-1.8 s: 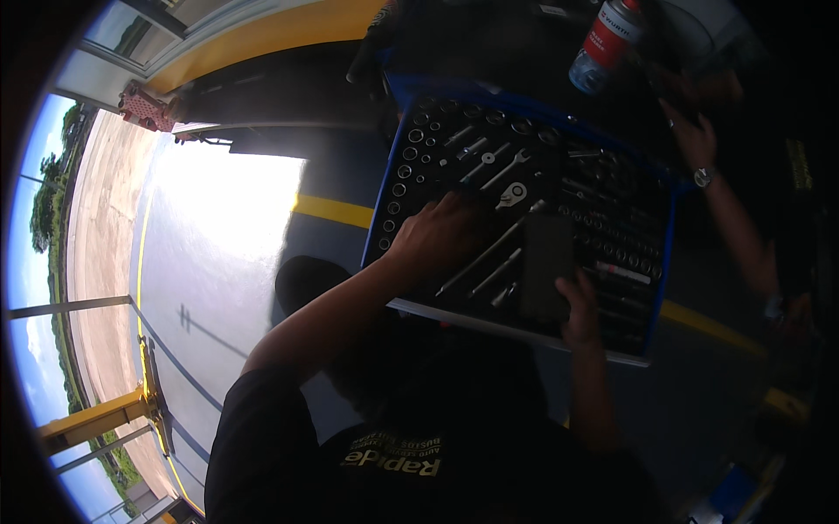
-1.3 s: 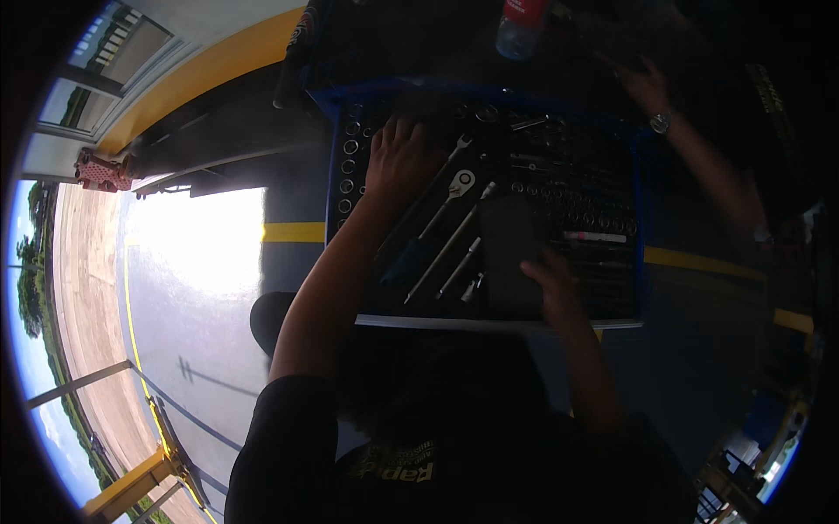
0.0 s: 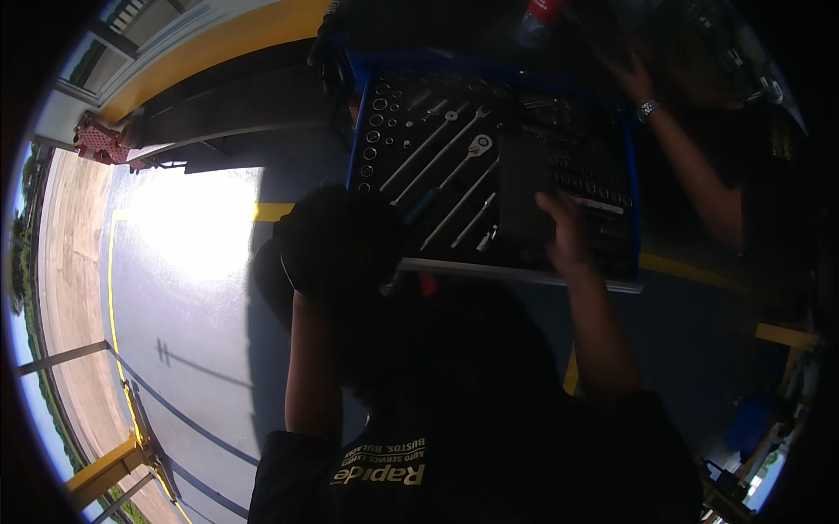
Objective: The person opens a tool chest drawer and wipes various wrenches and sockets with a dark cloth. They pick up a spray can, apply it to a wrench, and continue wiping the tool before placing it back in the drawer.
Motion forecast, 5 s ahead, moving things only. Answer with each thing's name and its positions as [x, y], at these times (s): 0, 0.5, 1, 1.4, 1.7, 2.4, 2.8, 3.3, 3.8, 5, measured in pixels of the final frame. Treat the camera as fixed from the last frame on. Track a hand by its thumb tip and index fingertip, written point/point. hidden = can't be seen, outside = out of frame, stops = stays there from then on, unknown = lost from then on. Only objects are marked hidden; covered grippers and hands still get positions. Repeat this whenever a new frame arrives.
black smartphone: [527, 186] [421, 148] [418, 179] [419, 171] [407, 172] [415, 156] [369, 134] [345, 84] [386, 92] [365, 74]
dark navy cloth: [341, 242] [333, 245] [421, 257] [507, 209] [515, 237] [562, 286] [526, 315] [504, 304] [471, 302] [491, 302]
blue socket set drawer: [492, 177] [492, 177] [492, 177] [492, 177] [492, 177] [492, 177] [503, 187] [497, 206] [525, 189] [525, 189]
blue wrench set drawer: hidden hidden hidden hidden hidden hidden hidden hidden [482, 237] [498, 227]
left hand: [296, 216]/[327, 213] [291, 207]/[329, 190] [372, 221]/[409, 204] [399, 217]/[412, 214] [384, 226]/[389, 217] [422, 183]/[401, 134] [386, 168]/[358, 127] [370, 109]/[317, 75] [401, 107]/[361, 78] [384, 258]/[382, 239]
right hand: [544, 192]/[528, 179] [412, 174]/[415, 170] [406, 250]/[423, 194] [457, 229]/[470, 178] [516, 252]/[490, 231] [581, 263]/[566, 249] [519, 275]/[513, 289] [519, 270]/[512, 273] [497, 275]/[487, 273] [518, 272]/[508, 268]

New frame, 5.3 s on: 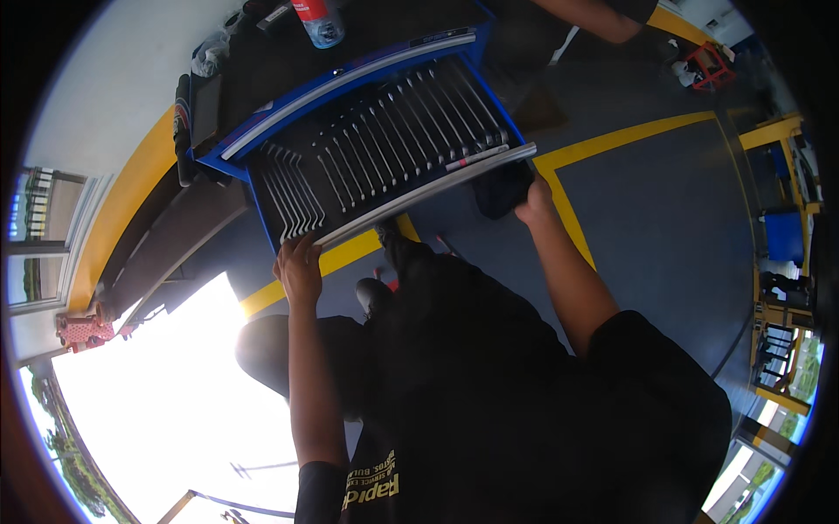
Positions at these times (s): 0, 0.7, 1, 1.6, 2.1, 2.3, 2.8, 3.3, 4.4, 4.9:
dark navy cloth: [502, 187] [524, 165] [509, 185] [534, 181] [394, 232] [465, 204] [557, 181] [567, 187] [540, 181] [442, 208]
blue wrench set drawer: [378, 151] [378, 164] [376, 165] [383, 167] [386, 171] [386, 172] [388, 168] [388, 169] [382, 173] [375, 169]
left hand: [318, 248]/[308, 234] [304, 266]/[299, 255] [299, 273]/[296, 265] [291, 275]/[284, 268] [283, 284]/[279, 275] [284, 285]/[281, 276] [285, 280]/[279, 273] [284, 280]/[280, 276] [292, 277]/[289, 272] [242, 289]/[241, 282]
right hand: [525, 166]/[508, 160] [517, 168]/[517, 156] [510, 188]/[506, 175] [536, 167]/[539, 159] [375, 246]/[373, 239] [457, 209]/[456, 201] [580, 182]/[574, 180] [590, 160]/[576, 157] [545, 160]/[559, 157] [452, 218]/[443, 182]

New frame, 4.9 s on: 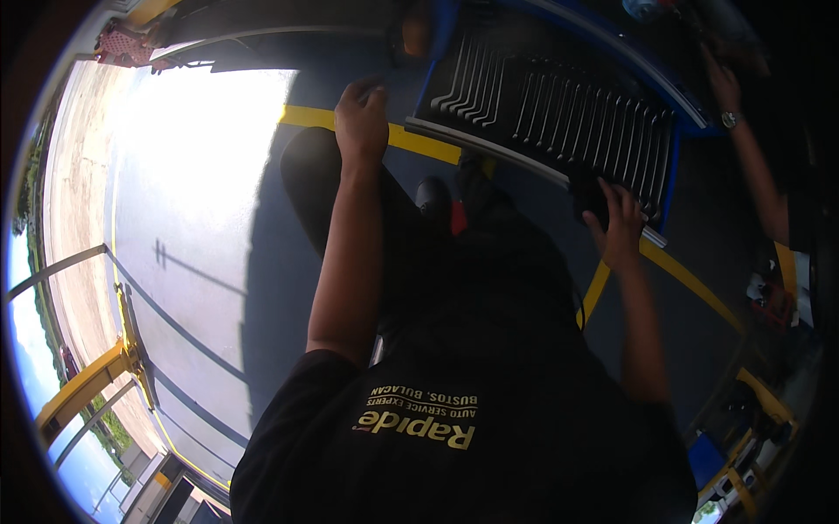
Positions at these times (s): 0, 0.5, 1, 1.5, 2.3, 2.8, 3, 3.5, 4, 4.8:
dark navy cloth: [589, 196] [450, 139] [441, 133] [508, 163] [444, 142] [543, 186] [542, 178] [544, 195] [539, 180] [616, 188]
blue wrench set drawer: [551, 115] [551, 115] [551, 115] [551, 115] [551, 115] [570, 115] [570, 119] [569, 122] [568, 121] [588, 127]
left hand: [381, 86]/[379, 79] [366, 71]/[373, 62] [372, 70]/[380, 62] [382, 63]/[390, 55] [407, 83]/[411, 80] [475, 114]/[474, 109] [470, 118]/[464, 116] [483, 137]/[468, 135] [465, 121]/[455, 117] [505, 149]/[494, 145]
right hand: [589, 210]/[609, 182] [458, 137]/[474, 134] [454, 149]/[464, 130] [518, 176]/[523, 150] [461, 163]/[463, 142] [548, 198]/[560, 171] [549, 182]/[567, 175] [549, 200]/[566, 194] [548, 174]/[563, 168] [631, 173]/[610, 156]

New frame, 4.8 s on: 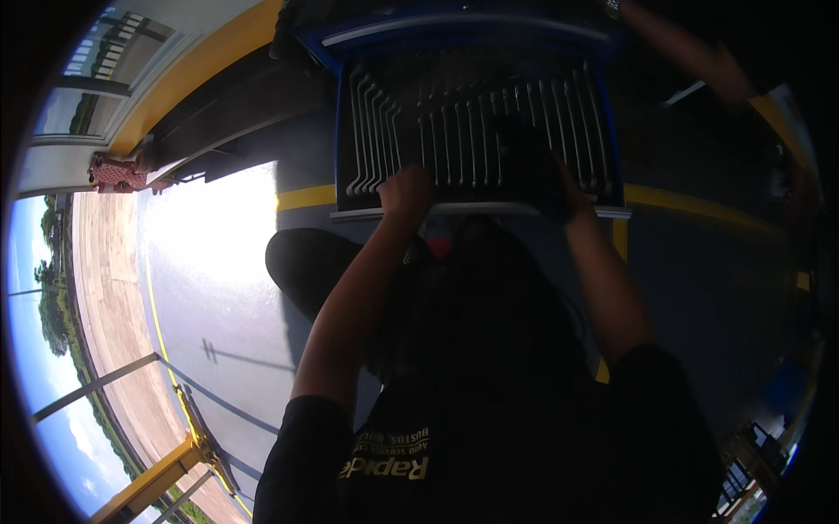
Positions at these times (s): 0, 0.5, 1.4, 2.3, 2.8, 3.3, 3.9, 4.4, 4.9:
dark navy cloth: [531, 168] [531, 168] [446, 203] [462, 98] [489, 148] [516, 165] [420, 194] [447, 154] [430, 161]
silver combination wrench: [422, 147] [420, 145] [402, 103] [450, 167] [471, 187] [414, 196] [376, 205] [375, 181] [374, 162]
left hand: [425, 184]/[417, 184] [433, 186]/[419, 185] [420, 198]/[402, 184] [455, 209]/[450, 208] [471, 219]/[476, 214] [411, 229]/[434, 227] [381, 232]/[398, 236] [431, 184]/[435, 183] [395, 183]/[403, 170]
right hand: [536, 147]/[515, 141] [520, 148]/[508, 149] [414, 171]/[403, 158] [481, 54]/[465, 55] [477, 123]/[464, 113] [554, 113]/[502, 113] [434, 159]/[439, 154] [448, 195]/[469, 122] [430, 156]/[443, 146]

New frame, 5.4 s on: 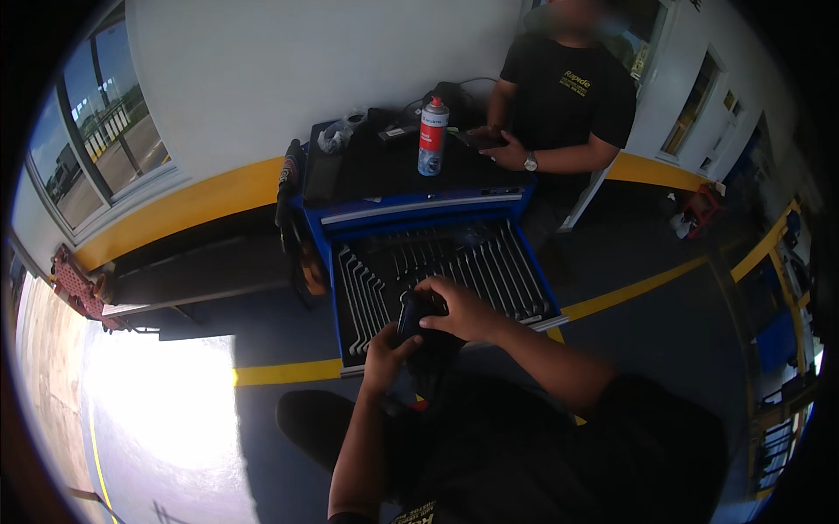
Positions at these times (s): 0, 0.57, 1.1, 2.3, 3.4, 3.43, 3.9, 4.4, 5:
dark navy cloth: [427, 327] [448, 296] [438, 317] [441, 290] [385, 412] [393, 380] [444, 263] [413, 289] [400, 305]
silver combination wrench: [401, 318] [403, 322] [411, 333] [402, 308] [430, 320] [411, 303] [348, 308] [349, 311] [368, 334]
left hand: [416, 341]/[408, 334] [405, 328]/[411, 326] [406, 336]/[414, 341] [397, 312]/[416, 314] [425, 336]/[432, 335] [408, 332]/[415, 329] [342, 306]/[359, 299] [349, 311]/[361, 301] [361, 335]/[380, 332]
right hand: [421, 324]/[415, 289] [434, 297]/[436, 279] [428, 321]/[425, 302] [435, 273]/[433, 258] [381, 399]/[369, 386] [385, 376]/[373, 360] [446, 246]/[440, 221] [421, 269]/[425, 253] [407, 294]/[402, 272]

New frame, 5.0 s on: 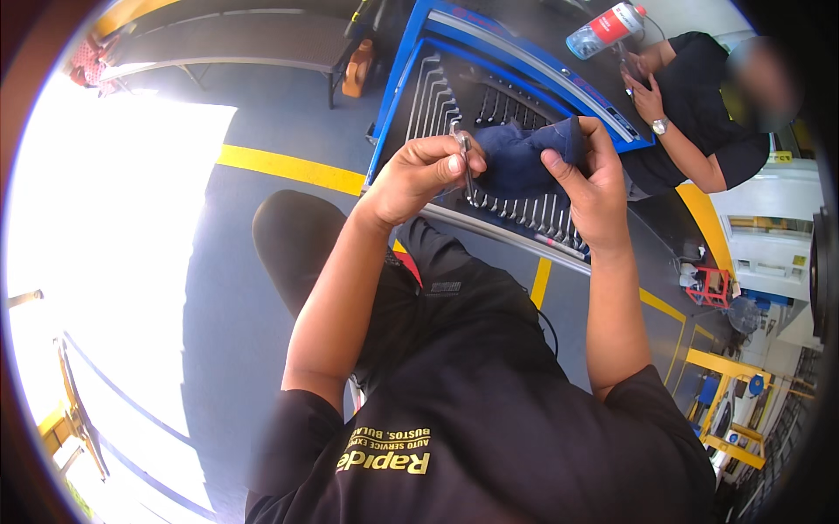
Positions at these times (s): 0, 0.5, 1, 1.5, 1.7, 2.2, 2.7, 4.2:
dark navy cloth: [524, 157] [523, 169] [513, 187] [551, 147] [536, 162] [496, 181] [471, 216] [526, 224]
silver combination wrench: [465, 165] [483, 168] [484, 193] [466, 162] [466, 159] [466, 170] [473, 165] [438, 140]
left hand: [461, 161]/[478, 171] [484, 166]/[488, 182] [483, 193]/[482, 202] [476, 152]/[481, 161] [476, 149]/[483, 155] [457, 143]/[461, 141] [469, 153]/[463, 174] [433, 158]/[426, 152]
right hand: [545, 153]/[552, 125] [522, 163]/[524, 144] [506, 190]/[499, 175] [597, 114]/[576, 101] [573, 131]/[558, 112] [539, 136]/[485, 134] [477, 190]/[471, 196] [544, 201]/[542, 196]

